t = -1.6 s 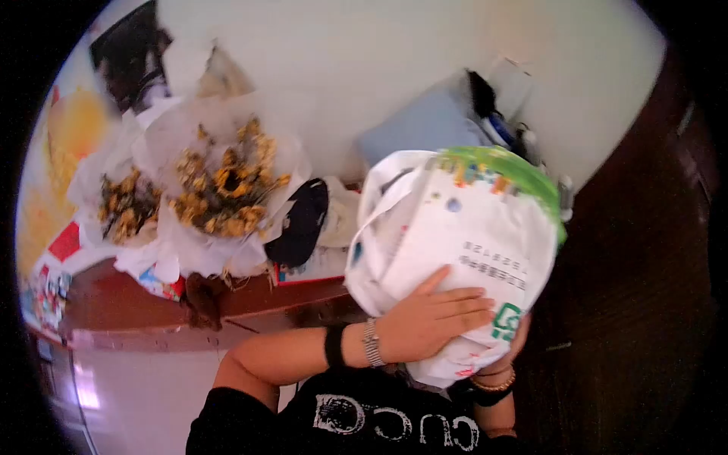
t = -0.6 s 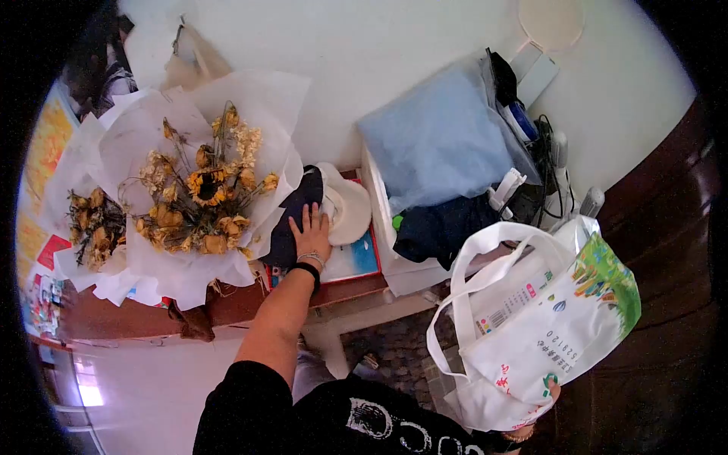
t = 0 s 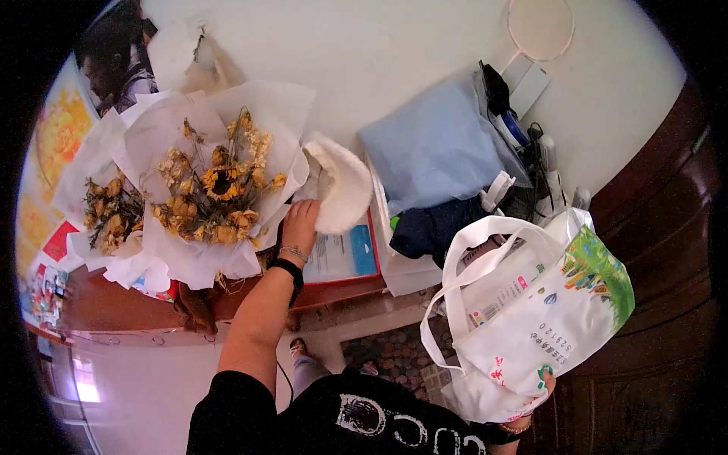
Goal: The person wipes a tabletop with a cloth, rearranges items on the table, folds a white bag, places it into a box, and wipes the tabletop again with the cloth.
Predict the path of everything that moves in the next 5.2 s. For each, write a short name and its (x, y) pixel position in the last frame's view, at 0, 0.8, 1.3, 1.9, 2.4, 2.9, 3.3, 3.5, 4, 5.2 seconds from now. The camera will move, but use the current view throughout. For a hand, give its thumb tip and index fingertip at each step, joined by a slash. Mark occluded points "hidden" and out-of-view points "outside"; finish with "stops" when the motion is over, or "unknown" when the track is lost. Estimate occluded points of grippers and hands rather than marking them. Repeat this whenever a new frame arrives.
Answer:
white printed tote bag: (544, 318) (540, 328) (535, 331) (541, 327) (538, 325) (545, 323) (538, 337) (544, 331) (463, 283) (338, 363)
fluffy white cap: (339, 184) (431, 89) (452, 126) (490, 122) stops
navy baseball cap: (284, 233) (284, 233) (284, 233) (306, 214) (310, 209) (440, 123) (464, 100) (458, 102) (456, 111) (456, 111)
packaged EVA raincoat: (500, 296) (497, 300) (496, 307) (495, 301) (493, 303) (500, 298) (501, 309) (509, 312) (393, 287) hidden
left hand: (311, 217)/(317, 204) (426, 111)/(422, 100) (429, 142)/(425, 149) (315, 243)/(300, 212) (298, 197)/(281, 198) (389, 145)/(376, 131) (463, 114)/(454, 85) (465, 143)/(459, 110) (336, 299)/(334, 280) (326, 394)/(313, 372)
right hand: (546, 371)/(534, 345) (545, 372)/(530, 343) (540, 379)/(527, 359) (550, 372)/(536, 347) (549, 377)/(541, 351) (549, 375)/(540, 343) (536, 380)/(530, 359) (539, 375)/(532, 355) (492, 329)/(477, 295) (385, 331)/(366, 333)

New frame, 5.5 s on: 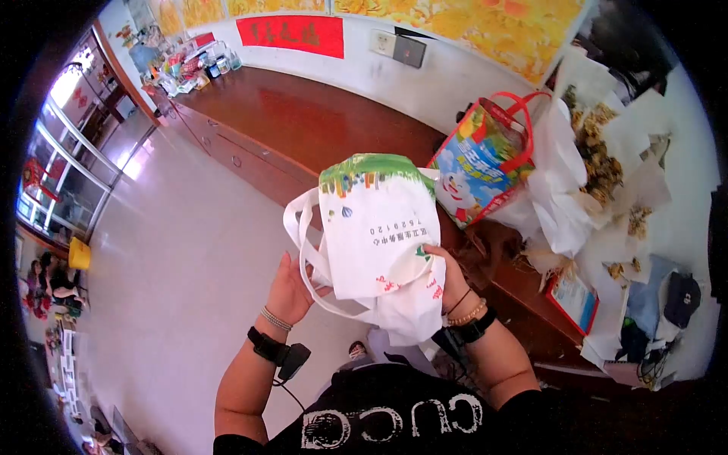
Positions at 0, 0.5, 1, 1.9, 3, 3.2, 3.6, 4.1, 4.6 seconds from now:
white printed tote bag: (378, 241) (369, 242) (379, 225) (303, 94) (274, 166) (306, 204) (311, 218) (306, 215) (307, 225)
left hand: (292, 250)/(322, 246) (318, 253)/(315, 241) (325, 230)/(321, 205) (250, 138)/(267, 125) (281, 221)/(302, 193) (297, 210)/(315, 183) (307, 213)/(323, 191) (362, 220)/(388, 223) (359, 227)/(365, 233)
right hand: (426, 245)/(403, 248) (417, 252)/(412, 241) (367, 264)/(366, 242) (348, 97)/(350, 92) (389, 237)/(413, 222) (441, 306)/(450, 297) (447, 321)/(467, 311) (352, 293)/(358, 294) (410, 297)/(425, 301)

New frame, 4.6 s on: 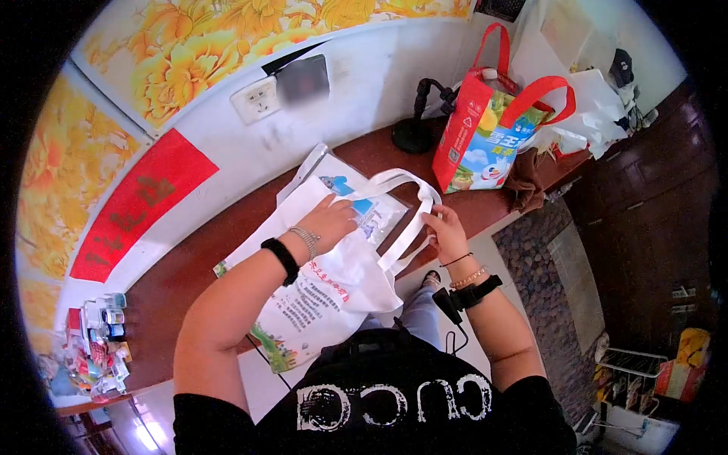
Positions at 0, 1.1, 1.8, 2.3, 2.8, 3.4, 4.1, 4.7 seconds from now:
white printed tote bag: (313, 282) (276, 295) (284, 290) (284, 291) (272, 302) (261, 297) stops
left hand: (339, 232)/(347, 230) (267, 285)/(268, 277) (273, 267)/(275, 262) (287, 284)/(300, 274) (271, 294)/(278, 288) (267, 296)/(273, 289) (268, 286)/(273, 279) (260, 249)/(272, 218)
right hand: (423, 217)/(430, 208) (303, 276)/(294, 275) (320, 253)/(312, 248) (406, 212)/(409, 204) (280, 266)/(281, 253) (308, 292)/(300, 291) (289, 268)/(285, 272) (332, 288)/(315, 257)

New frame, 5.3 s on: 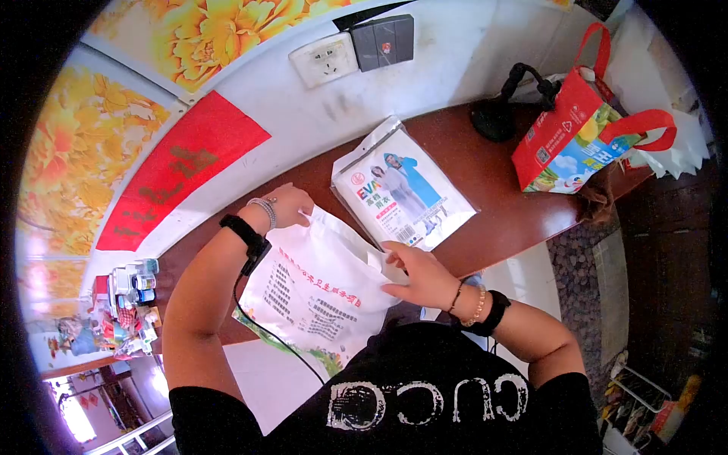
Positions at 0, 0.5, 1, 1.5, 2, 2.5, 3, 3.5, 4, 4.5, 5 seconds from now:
white printed tote bag: (316, 290) (327, 286) (314, 285) (329, 264) (335, 260) (340, 266) (340, 265) (325, 249) (333, 246) (332, 246) (337, 243)
left hand: (304, 226)/(303, 218) (320, 219)/(317, 211) (327, 283)/(314, 255) (269, 315)/(250, 304) (322, 338)/(329, 330) (300, 350)/(294, 341) (297, 340)/(292, 316) (278, 320)/(282, 311) (276, 300)/(278, 308) (329, 267)/(306, 246) (352, 255)/(326, 236)
right hand: (387, 287)/(389, 267) (380, 271)/(384, 263) (383, 269)/(395, 249) (418, 230)/(418, 220) (414, 227)/(418, 229) (446, 237)/(444, 224) (413, 235)/(382, 242) (407, 234)/(403, 230) (394, 213)/(414, 217) (398, 215)/(416, 217) (403, 212)/(418, 206)

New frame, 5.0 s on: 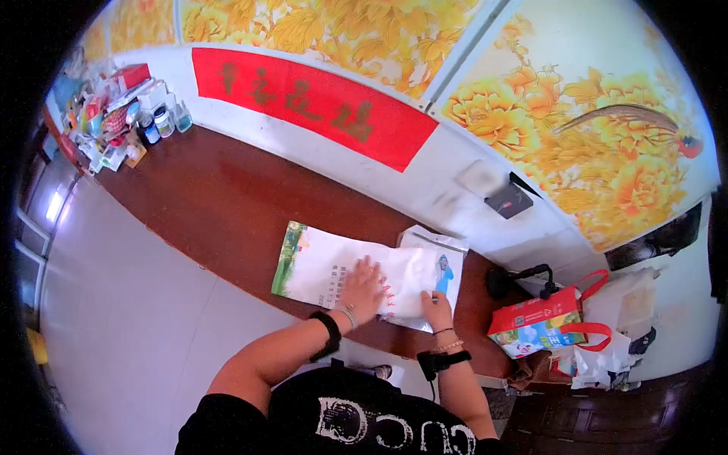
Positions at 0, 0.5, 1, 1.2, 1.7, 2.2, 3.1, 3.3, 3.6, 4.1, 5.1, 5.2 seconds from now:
white printed tote bag: (355, 273) (354, 271) (356, 273) (357, 274) (349, 274) (328, 266) (331, 262) (330, 262) (334, 262) (333, 265) (328, 270) (328, 275)
left hand: (382, 292)/(372, 264) (401, 266)/(399, 258) (365, 284)/(377, 286) (368, 290)/(374, 292) (355, 295)/(369, 293) (325, 289)/(346, 288) (297, 266)/(284, 253) (295, 271)/(284, 252) (322, 269)/(320, 241) unknown
right hand: (423, 293)/(430, 297) (420, 278)/(431, 276) (419, 282)/(428, 278) (422, 282)/(425, 277) (379, 264)/(379, 249) (316, 275)/(324, 246) (325, 293)/(322, 265) (329, 284)/(329, 255) (327, 278)/(331, 246) (327, 279)/(331, 249) (342, 298)/(341, 292) (351, 306)/(350, 297)

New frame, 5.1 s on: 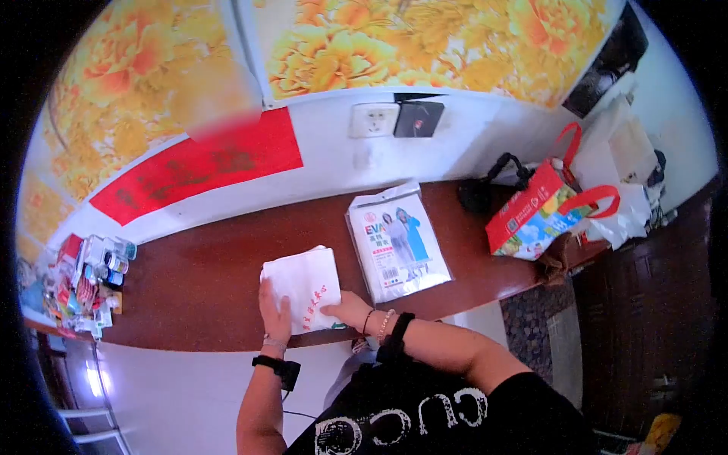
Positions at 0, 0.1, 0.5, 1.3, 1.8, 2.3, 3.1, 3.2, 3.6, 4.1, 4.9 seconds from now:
white printed tote bag: (303, 290) (304, 295) (374, 312) (387, 241) (401, 240) (401, 237) (405, 237) (417, 243) (422, 253) (508, 300) (624, 297)
packaged EVA raincoat: (397, 242) (397, 242) (397, 242) (397, 242) (397, 242) (401, 247) (392, 246) (401, 250) (411, 262) (473, 238) (617, 282)
left hand: (285, 298)/(269, 279) (276, 302)/(257, 286) (329, 314)/(333, 297) (385, 271)/(370, 267) (406, 267)/(389, 266) (369, 263)/(348, 270) (385, 265)/(375, 253) (395, 267)/(385, 256) (415, 281)/(409, 272) (509, 330)/(490, 300) (622, 304)/(614, 283)
right hand: (322, 310)/(321, 304) (330, 315)/(328, 305) (412, 326)/(404, 311) (476, 253)/(466, 249) (465, 251)/(455, 244) (440, 234)/(439, 230) (437, 260)/(440, 247) (457, 270)/(458, 254) (532, 302)/(530, 289) (573, 311)/(567, 268) (621, 318)/(620, 306)

